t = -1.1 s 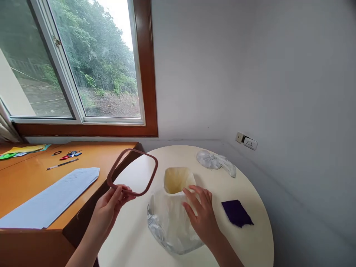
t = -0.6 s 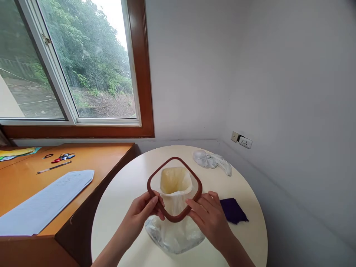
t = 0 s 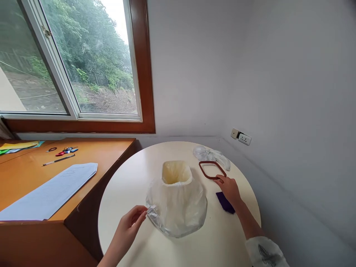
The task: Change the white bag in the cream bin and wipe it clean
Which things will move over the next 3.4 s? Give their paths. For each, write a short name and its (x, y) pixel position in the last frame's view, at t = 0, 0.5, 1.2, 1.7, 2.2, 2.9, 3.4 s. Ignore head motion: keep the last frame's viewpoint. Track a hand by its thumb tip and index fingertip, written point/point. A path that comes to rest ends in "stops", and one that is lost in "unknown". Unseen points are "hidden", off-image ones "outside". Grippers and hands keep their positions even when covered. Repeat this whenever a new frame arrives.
brown square bin rim: (212, 171) (208, 177) (209, 181) stops
open white plastic bin bag: (177, 200) (177, 200) (176, 203) (172, 189) (175, 172) (173, 165) (171, 150)
left hand: (148, 211)/(149, 214) (148, 222)/(153, 214) (155, 190)/(152, 192) (151, 166)/(147, 169) (140, 157)/(135, 159) (127, 156)/(129, 155) (134, 127)/(140, 125)

